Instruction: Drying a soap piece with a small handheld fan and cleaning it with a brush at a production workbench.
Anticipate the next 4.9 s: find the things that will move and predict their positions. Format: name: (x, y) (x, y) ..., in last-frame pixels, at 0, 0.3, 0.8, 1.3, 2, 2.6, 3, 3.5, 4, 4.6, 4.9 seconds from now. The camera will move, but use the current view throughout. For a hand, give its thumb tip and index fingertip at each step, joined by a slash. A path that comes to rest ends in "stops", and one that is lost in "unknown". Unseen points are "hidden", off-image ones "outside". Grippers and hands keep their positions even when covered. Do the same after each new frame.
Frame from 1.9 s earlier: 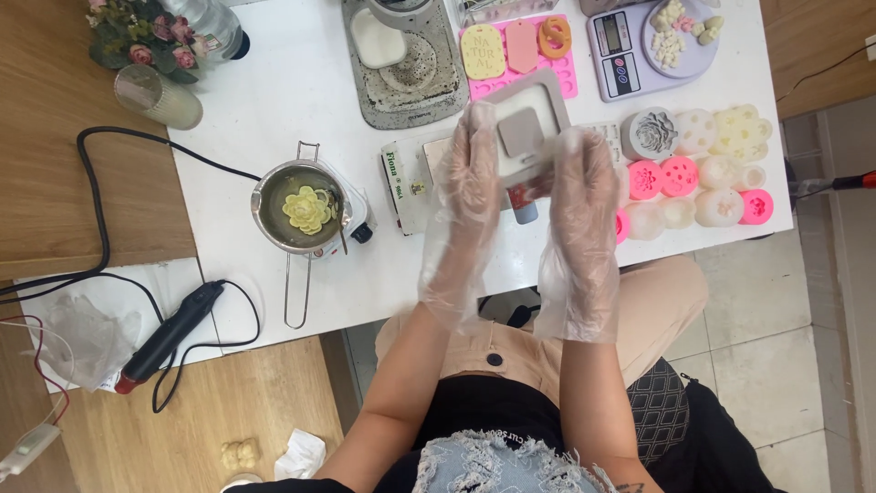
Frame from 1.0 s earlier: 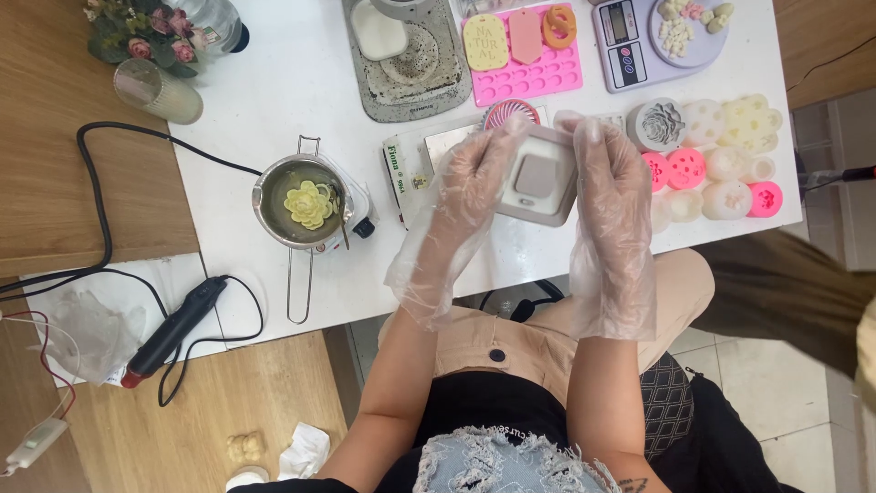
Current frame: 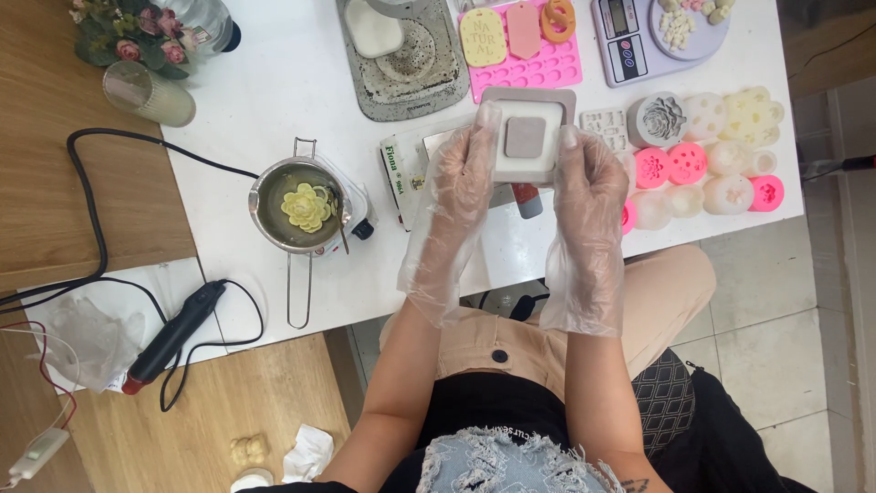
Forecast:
square gray-beige mold with white soap: (526, 136) (525, 135) (523, 136) (534, 137) (542, 146) (511, 163) (408, 117) (461, 107) (466, 96) (474, 110) (475, 129)
small blue and pink handheld fan: (527, 196) (527, 196) (527, 196) (527, 196) (527, 196) (527, 196) (516, 142) (537, 127) (530, 100) (518, 103) (516, 121)
left hand: (487, 119)/(515, 130) (480, 122)/(498, 113) (479, 117)/(500, 130) (508, 124)/(528, 137) (518, 141)/(530, 139) (470, 123)/(513, 116) (352, 106)/(410, 77) (413, 85)/(457, 55) (441, 70)/(479, 37) (455, 80)/(483, 53) (464, 92)/(486, 66)
right hand: (571, 133)/(547, 141) (577, 136)/(548, 145) (572, 138)/(550, 141) (567, 131)/(550, 139) (568, 132)/(555, 153) (557, 137)/(546, 164) (493, 176)/(545, 146) (512, 161)/(544, 152) (493, 109)/(509, 102) (513, 113)/(516, 91) (507, 132)/(516, 95)

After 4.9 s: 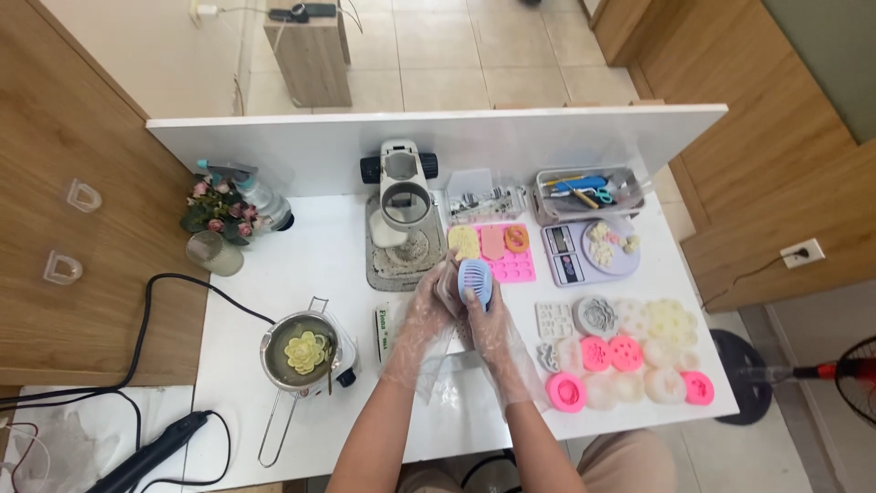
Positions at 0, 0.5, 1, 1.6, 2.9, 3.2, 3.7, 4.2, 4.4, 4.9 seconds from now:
right hand: (467, 291)/(476, 269) (472, 288)/(475, 272) (473, 292)/(477, 274) (472, 299)/(476, 286) (475, 301)/(474, 288) (472, 302)/(471, 289) (473, 301)/(472, 284) stops

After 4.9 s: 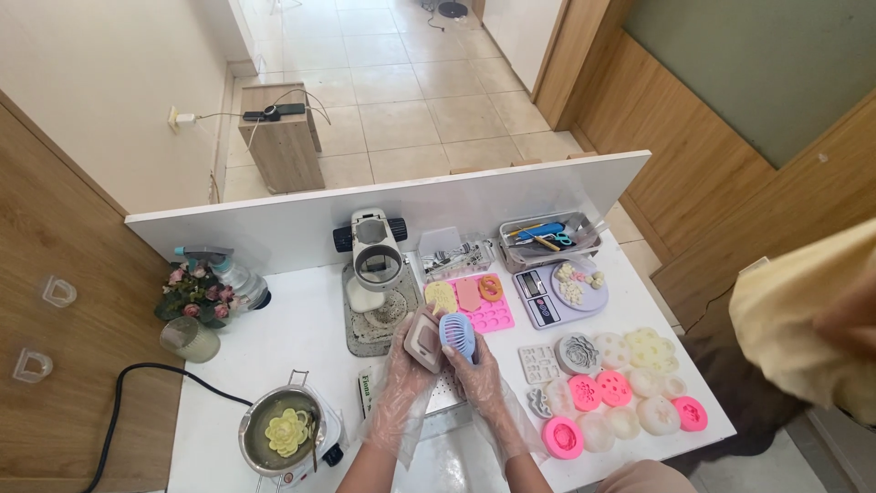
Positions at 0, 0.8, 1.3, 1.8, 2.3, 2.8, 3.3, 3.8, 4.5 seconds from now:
right hand: (447, 349)/(457, 329) (450, 347)/(458, 335) (453, 349)/(460, 338) (453, 342)/(463, 328) (453, 329)/(455, 323) (457, 330)/(458, 323) (457, 330)/(458, 325) (458, 332)/(460, 328) (463, 339)/(470, 327)

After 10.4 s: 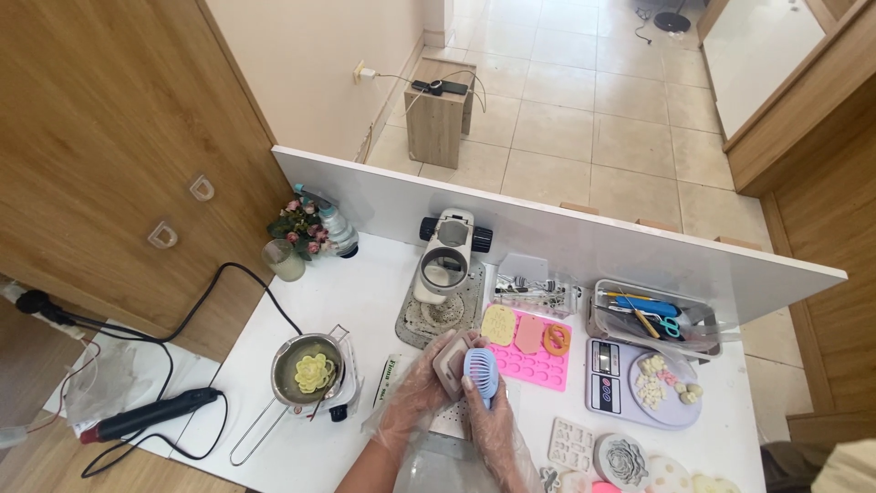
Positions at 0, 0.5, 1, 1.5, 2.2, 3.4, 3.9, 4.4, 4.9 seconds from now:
right hand: (468, 381)/(485, 367) (469, 384)/(484, 368) (475, 381)/(485, 365) (476, 381)/(485, 364) (493, 375)/(473, 389) (484, 376)/(474, 395) (506, 367)/(489, 417) (486, 373)/(476, 400) (485, 373)/(475, 399)

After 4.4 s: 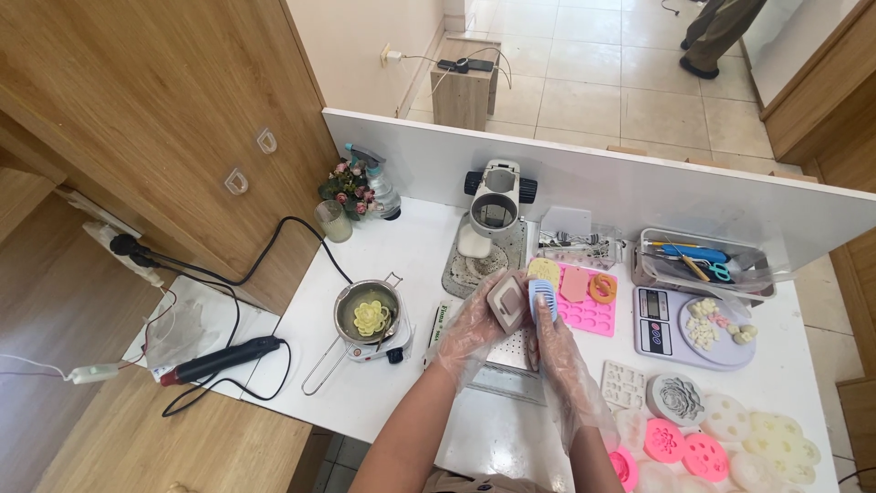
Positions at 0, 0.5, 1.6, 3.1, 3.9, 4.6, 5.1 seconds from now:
right hand: (542, 298)/(530, 329) (541, 299)/(530, 329) (539, 301)/(530, 326) (535, 302)/(529, 314) (536, 303)/(536, 310) stops

